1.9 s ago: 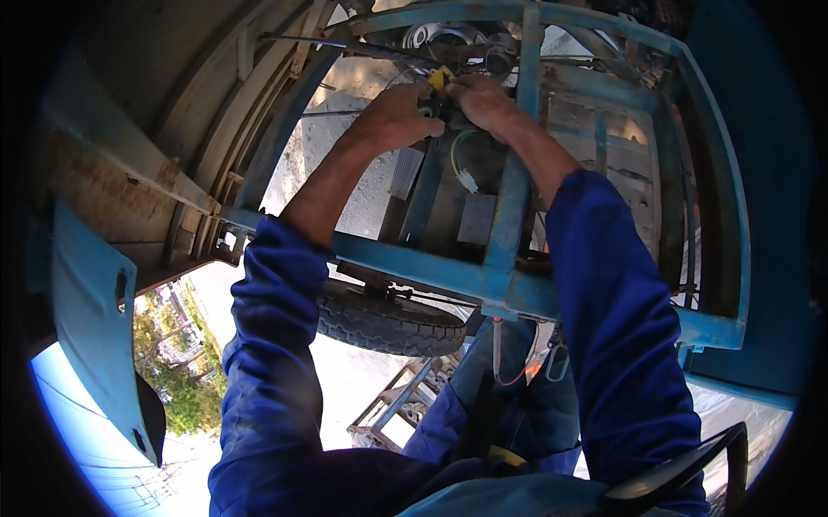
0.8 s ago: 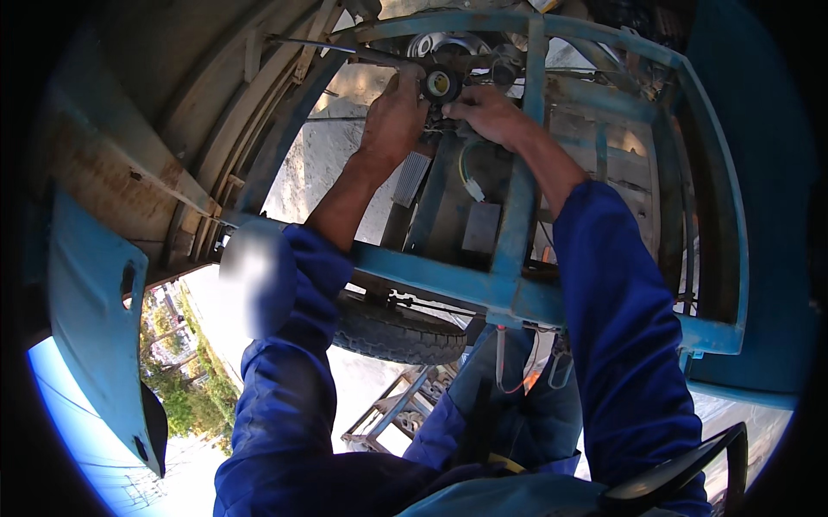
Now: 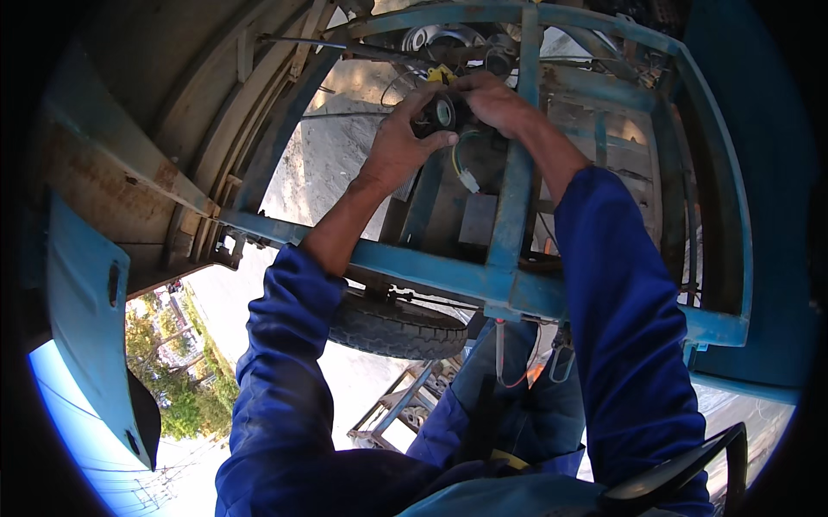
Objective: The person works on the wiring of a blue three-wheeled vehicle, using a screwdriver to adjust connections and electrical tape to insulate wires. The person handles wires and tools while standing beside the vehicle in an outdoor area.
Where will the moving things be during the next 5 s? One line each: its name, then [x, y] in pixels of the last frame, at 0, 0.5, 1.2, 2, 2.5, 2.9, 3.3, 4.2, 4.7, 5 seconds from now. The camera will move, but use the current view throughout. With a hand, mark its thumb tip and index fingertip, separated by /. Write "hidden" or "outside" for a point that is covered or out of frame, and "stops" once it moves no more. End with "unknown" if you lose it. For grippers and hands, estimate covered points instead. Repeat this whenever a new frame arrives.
black electrical tape roll: [442, 112] [445, 118] [440, 111] [442, 117] [439, 111] [438, 105] [442, 97] [447, 94] [426, 67] [430, 72]
left hand: [453, 128]/[436, 84] [438, 93]/[429, 100] [422, 92]/[413, 89] [438, 88]/[427, 102] [423, 88]/[426, 84] [458, 110]/[428, 109] [459, 112]/[431, 97] [453, 114]/[431, 83] [422, 95]/[431, 59] [417, 96]/[404, 78]

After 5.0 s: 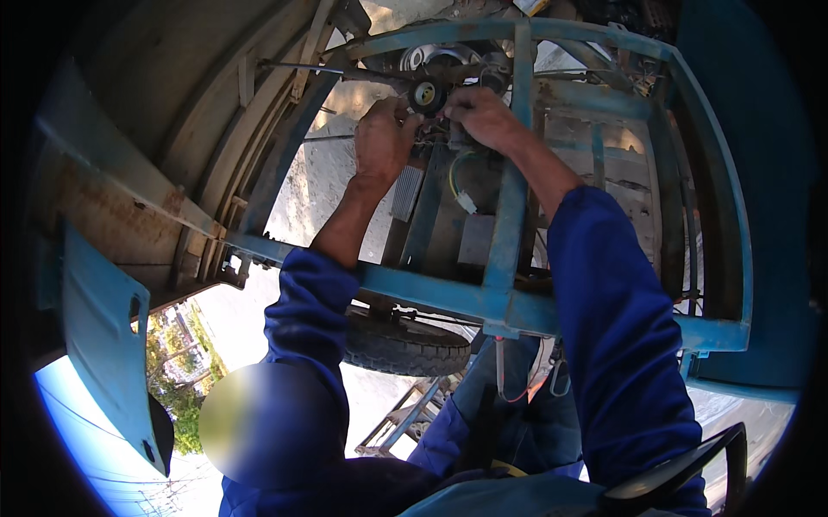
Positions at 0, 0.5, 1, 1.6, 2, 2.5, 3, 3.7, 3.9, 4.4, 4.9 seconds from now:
black electrical tape roll: [426, 94] [447, 95] [460, 109] [445, 136] [437, 134] [434, 134] [437, 138] [419, 131] [414, 110] [450, 99] [450, 125]
left hand: [414, 120]/[401, 102] [436, 119]/[423, 95] [427, 112]/[430, 106] [436, 113]/[433, 113] [432, 108]/[426, 104] [432, 107]/[427, 102] [433, 127]/[420, 117] [417, 124]/[410, 112] [410, 106]/[394, 98] [433, 106]/[417, 98] [427, 111]/[427, 104]
right hand: [444, 113]/[446, 113] [447, 95]/[456, 94] [460, 109]/[460, 88] [443, 140]/[452, 123] [443, 127]/[448, 108] [442, 128]/[449, 113] [449, 115]/[448, 107] [434, 116]/[451, 111] [436, 121]/[450, 112] [449, 96]/[455, 79] [451, 125]/[459, 104]

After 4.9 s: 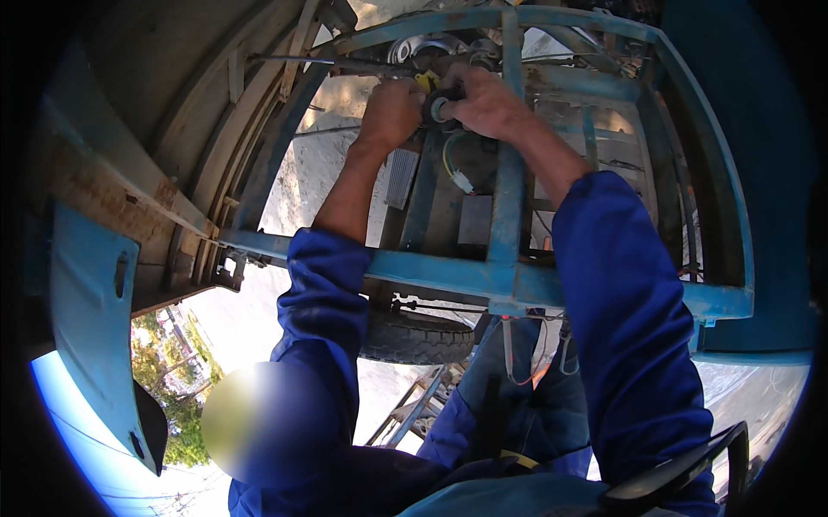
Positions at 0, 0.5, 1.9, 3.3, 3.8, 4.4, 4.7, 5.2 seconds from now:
black electrical tape roll: [442, 109] [436, 124] hidden [436, 82] [442, 113] [444, 123] [440, 124] [437, 109]
left hand: [418, 97]/[418, 91] [425, 98]/[423, 101] [453, 132]/[417, 83] [417, 100]/[410, 78] [424, 100]/[423, 93] [429, 98]/[425, 89] [445, 125]/[429, 104] [454, 123]/[422, 88]
right hand: [444, 108]/[450, 88] [434, 121]/[439, 112] [424, 94]/[433, 95] [436, 87]/[449, 76] [446, 109]/[458, 93] [441, 97]/[446, 96] [437, 100]/[437, 99] [430, 99]/[439, 105]

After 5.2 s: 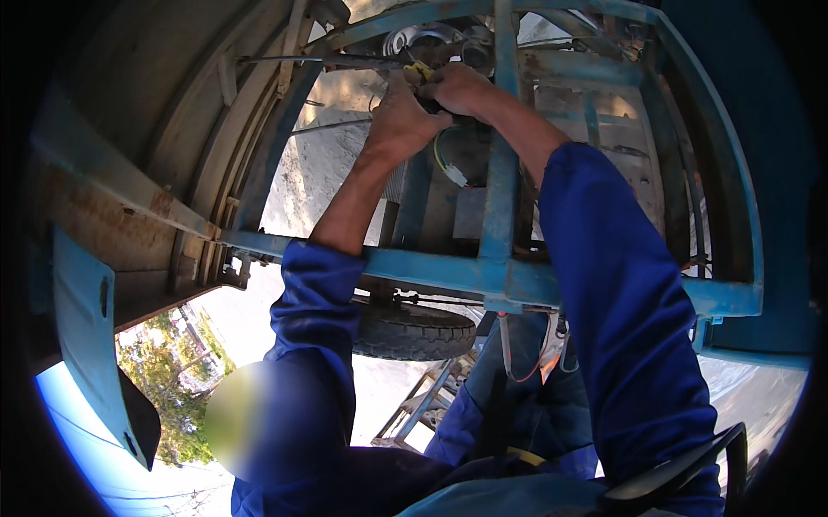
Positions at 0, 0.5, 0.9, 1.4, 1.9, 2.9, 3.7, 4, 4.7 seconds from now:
black electrical tape roll: [428, 101] [422, 108] [411, 104] [409, 101] [410, 81] [440, 73] [449, 73] [449, 74] [438, 105]
left hand: [446, 114]/[413, 80] [422, 123]/[406, 89] [401, 121]/[413, 86] [399, 124]/[411, 82] [392, 99]/[384, 74] [418, 93]/[409, 76] [419, 84]/[421, 80] [416, 81]/[419, 76] [415, 87]/[423, 86]
right hand: [422, 90]/[432, 96] [419, 89]/[433, 92] [420, 92]/[431, 91] [417, 100]/[429, 96] [419, 107]/[434, 105] [445, 72]/[434, 52] [452, 70]/[454, 60] [451, 74]/[454, 60] [439, 110]/[446, 81]

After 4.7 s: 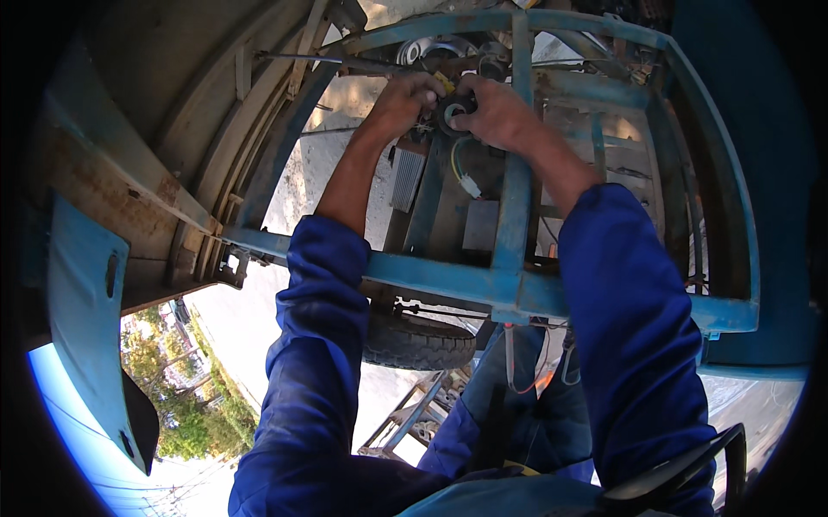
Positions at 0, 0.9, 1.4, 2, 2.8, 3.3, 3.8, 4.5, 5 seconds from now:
black electrical tape roll: [454, 116] [446, 122] [447, 123] [466, 124] [549, 142] [552, 121] [545, 116] [671, 344] [694, 375]
left hand: [432, 97]/[439, 97] [431, 97]/[432, 91] [436, 97]/[434, 95] [431, 90]/[428, 88] [449, 92]/[443, 85] [531, 130]/[531, 117] [517, 127]/[519, 117] [513, 124]/[514, 118] [509, 128]/[509, 120]
right hand: [456, 121]/[464, 93] [445, 112]/[452, 117] [443, 111]/[452, 125] [447, 109]/[464, 118] [552, 140]/[561, 139] [545, 135]/[565, 126] [527, 124]/[542, 123] [648, 363]/[685, 347] [672, 387]/[695, 381]

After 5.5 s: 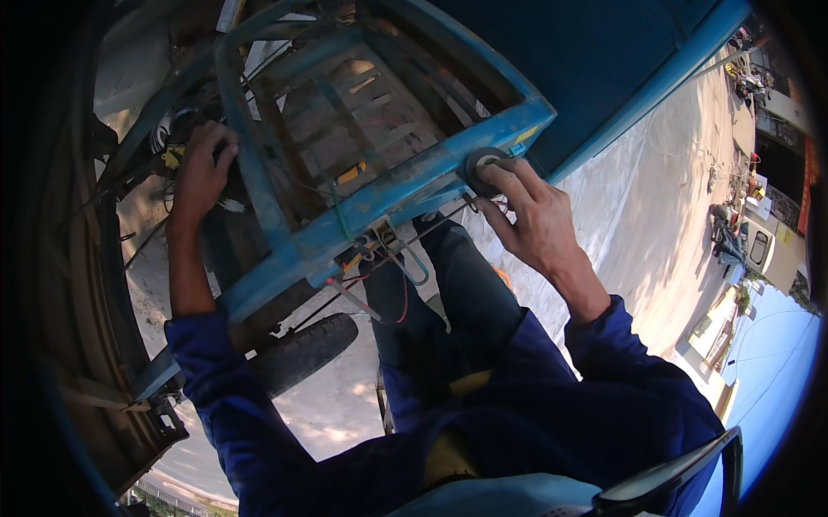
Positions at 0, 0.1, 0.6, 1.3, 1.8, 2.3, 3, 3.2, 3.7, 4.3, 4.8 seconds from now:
black electrical tape roll: [486, 171] [486, 170] [492, 165] [555, 119] [537, 233] [542, 200] [417, 264] [404, 298] [368, 349] hidden hidden
right hand: [483, 200]/[486, 176] [481, 201]/[487, 173] [497, 193]/[503, 172] [551, 126]/[558, 117] [537, 239]/[544, 228] [540, 212]/[548, 200] [417, 274]/[417, 262] [406, 295]/[406, 284] [386, 343]/[379, 333] [417, 258]/[417, 261] [360, 259]/[359, 250]

